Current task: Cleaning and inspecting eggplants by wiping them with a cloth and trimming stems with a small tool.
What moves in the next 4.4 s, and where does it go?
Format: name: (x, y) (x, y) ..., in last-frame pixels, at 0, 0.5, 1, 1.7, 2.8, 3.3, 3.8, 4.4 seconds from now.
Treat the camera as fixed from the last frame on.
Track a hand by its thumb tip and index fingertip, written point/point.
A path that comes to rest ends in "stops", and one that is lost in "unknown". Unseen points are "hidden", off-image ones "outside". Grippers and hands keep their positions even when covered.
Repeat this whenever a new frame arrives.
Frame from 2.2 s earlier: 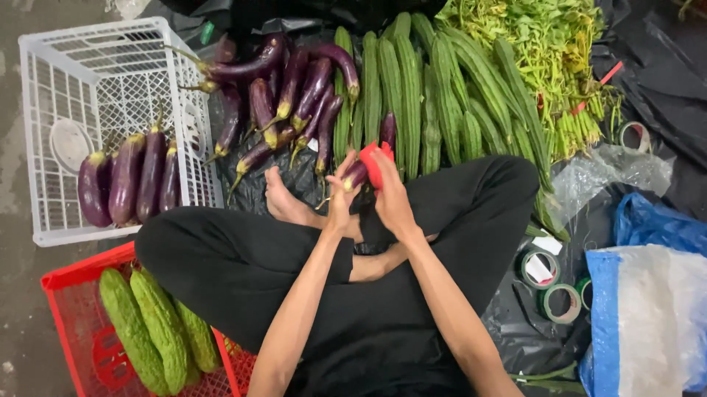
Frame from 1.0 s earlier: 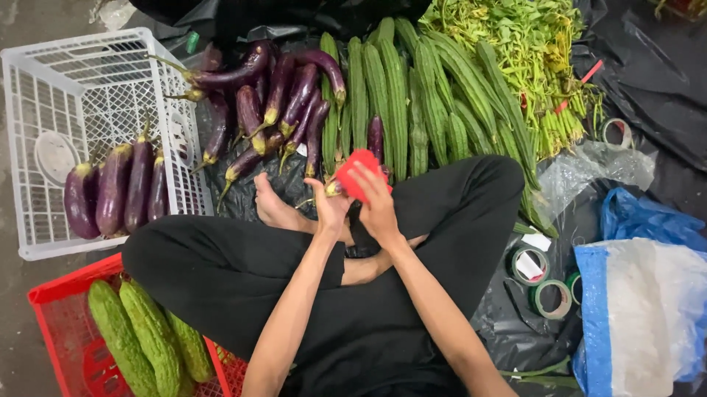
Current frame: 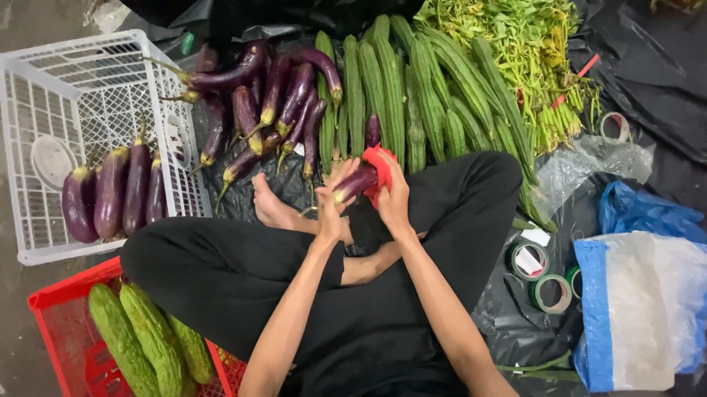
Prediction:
long-stemmed purple eggplant: (357, 182) (341, 186) (346, 178) (341, 187) (342, 182) (342, 186) (341, 190) (349, 187)
red cloth: (379, 171) (358, 168) (375, 173) (358, 170) (375, 168) (352, 184) (367, 180) (365, 178)
left hand: (314, 187)/(352, 158) (339, 186)/(352, 187) (287, 175)/(341, 159) (327, 172)/(342, 152) (284, 171)/(346, 163) (315, 170)/(346, 180) (312, 172)/(348, 168) (317, 175)/(356, 172)
right hand: (382, 181)/(373, 154) (361, 194)/(340, 175) (385, 186)/(373, 150) (363, 196)/(339, 178) (376, 187)/(374, 156) (349, 204)/(328, 190) (371, 191)/(355, 166) (355, 191)/(365, 157)

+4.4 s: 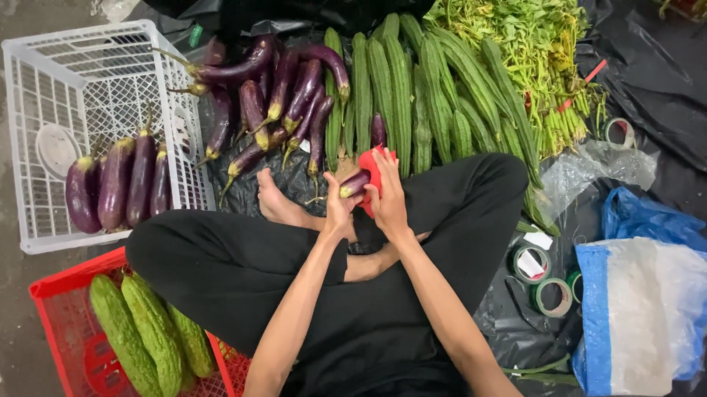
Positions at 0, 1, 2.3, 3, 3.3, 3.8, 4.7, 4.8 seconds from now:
long-stemmed purple eggplant: (356, 183) (363, 199) (366, 188) (369, 194) (377, 195) (429, 289) (452, 350) (459, 348)
red cloth: (372, 174) (380, 195) (396, 186) (400, 183) (401, 179) (442, 239) (492, 323) (525, 309)
left hand: (324, 169)/(362, 168) (341, 178)/(365, 170) (352, 173)/(374, 185) (389, 204)/(380, 186) (390, 213)/(387, 180) (426, 299)/(446, 270) outside/(440, 389) outside
right hand: (362, 187)/(373, 153) (398, 181)/(378, 171) (410, 174)/(398, 171) (414, 171)/(403, 166) (418, 169)/(407, 163) (450, 253)/(435, 219) (526, 320)/(506, 309) (528, 320)/(541, 293)

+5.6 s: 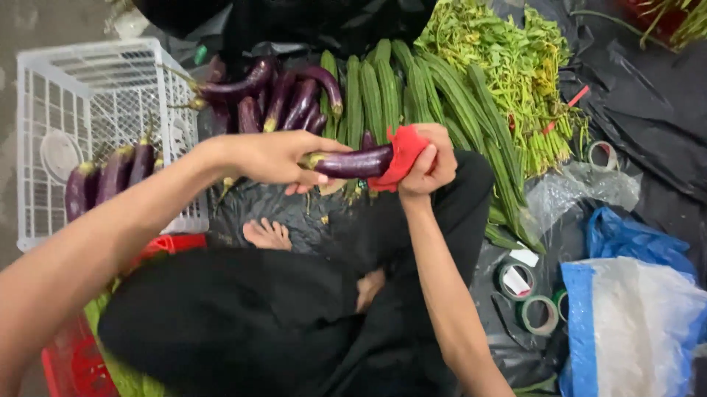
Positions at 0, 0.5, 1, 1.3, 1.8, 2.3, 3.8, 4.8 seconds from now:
long-stemmed purple eggplant: (353, 163) (376, 145) (337, 180) (345, 182) (337, 178) (362, 135) (354, 183) (355, 181)
red cloth: (401, 154) (353, 166) (363, 161) (357, 167) (361, 175) (350, 163) (377, 165) (363, 163)
left hand: (315, 180)/(345, 152) (330, 187)/(323, 194) (325, 186)/(334, 176) (333, 197)/(348, 178) (329, 198)/(342, 176) (325, 190)/(333, 174) (343, 202)/(327, 192) (363, 203)/(348, 199)
right hand: (432, 142)/(412, 135) (328, 180)/(328, 157) (331, 171)/(336, 160) (356, 152)/(358, 152) (331, 162)/(343, 167) (318, 182)/(319, 168) (369, 124)/(363, 144) (364, 150)/(377, 158)

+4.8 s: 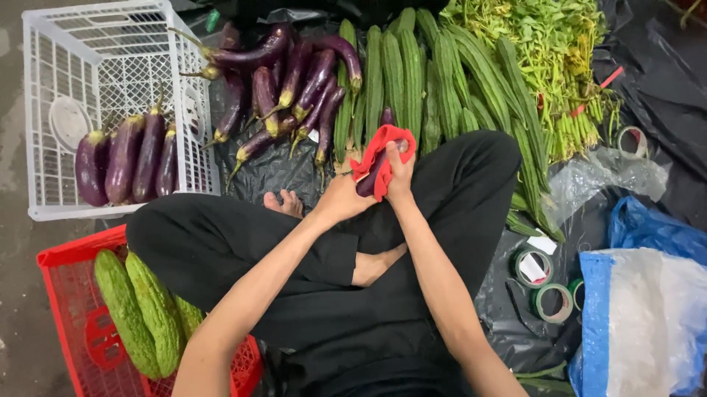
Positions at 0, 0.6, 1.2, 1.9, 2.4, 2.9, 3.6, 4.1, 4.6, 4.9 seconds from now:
long-stemmed purple eggplant: (374, 172) (374, 167) (377, 168) (371, 181) (367, 174) (346, 159) (330, 166) (161, 77) (180, 160) (166, 161)
red cloth: (384, 154) (393, 164) (405, 153) (388, 161) (393, 156) (383, 166) (364, 173) (352, 182) stops
left hand: (381, 195)/(365, 190) (369, 190)/(357, 190) (372, 189)/(352, 194) (375, 199)/(354, 203) (369, 195)/(348, 195) (333, 160)/(337, 143) (344, 147)/(342, 129) (185, 112)/(159, 69) (186, 150)/(171, 139) (184, 143)/(156, 129)
right hand: (386, 140)/(398, 149) (394, 153)/(388, 159) (439, 132)/(395, 130) (406, 131)/(388, 153) (400, 130)/(387, 141) (376, 146)/(373, 165) (351, 160)/(355, 173) (342, 176)/(345, 175) (332, 183)/(355, 187) (335, 186)/(351, 185)

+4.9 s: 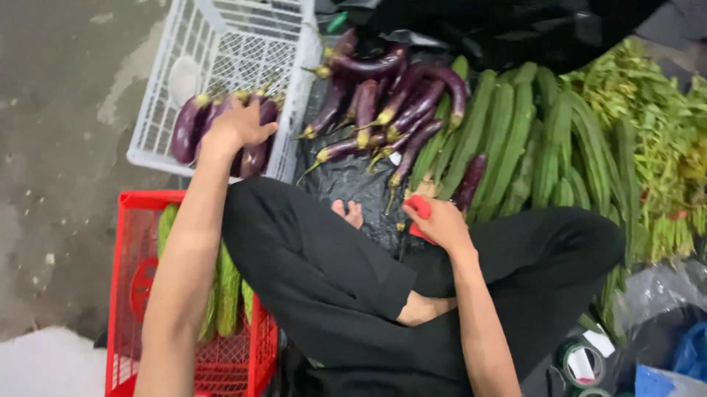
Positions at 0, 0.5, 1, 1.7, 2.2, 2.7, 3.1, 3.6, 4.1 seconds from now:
red cloth: (419, 215) (423, 203) (426, 210) (443, 222) stops
short-stemmed purple eggplant: (366, 110) (366, 110) (366, 110) (370, 98) (400, 158) (456, 189) (459, 200) (462, 199) (450, 194)
left hand: (276, 125)/(255, 104) (408, 185)/(397, 176) (402, 202)/(393, 190) (392, 205)/(383, 205) (406, 202)/(400, 206) (433, 163)/(448, 166) (441, 206)/(450, 194) (454, 226)/(448, 195) (444, 217)/(436, 187)
right hand: (405, 210)/(418, 212) (405, 209)/(423, 181) (415, 177)/(413, 173) (359, 128)/(373, 128) (420, 187)/(416, 169) (472, 205)/(485, 182) (480, 201)/(499, 180) (480, 201)/(497, 183) (491, 192)/(499, 183)

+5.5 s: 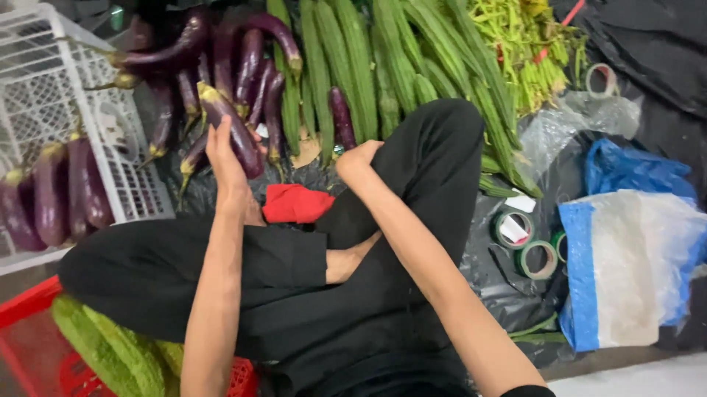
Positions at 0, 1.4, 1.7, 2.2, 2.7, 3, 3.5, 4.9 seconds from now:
short-stemmed purple eggplant: (233, 131) (219, 126) (187, 167) (204, 154) (285, 150) (293, 157) (299, 162) (291, 151)
small blue and white cutter: hidden hidden hidden (407, 157) (468, 111) (523, 68) (315, 150) (295, 141)
left hand: (224, 118)/(233, 119) (211, 115)/(223, 117) (170, 156)/(199, 134) (196, 137)/(203, 126) (302, 153)/(288, 142) (313, 155)/(299, 143) (331, 172)/(324, 152) (322, 157)/(312, 131)
right hand: (354, 155)/(360, 155) (472, 74)/(463, 68) (487, 98)/(480, 92) (413, 183)/(422, 166) (466, 158)/(468, 157) (514, 91)/(532, 71) (322, 172)/(328, 126) (342, 135)/(346, 117)

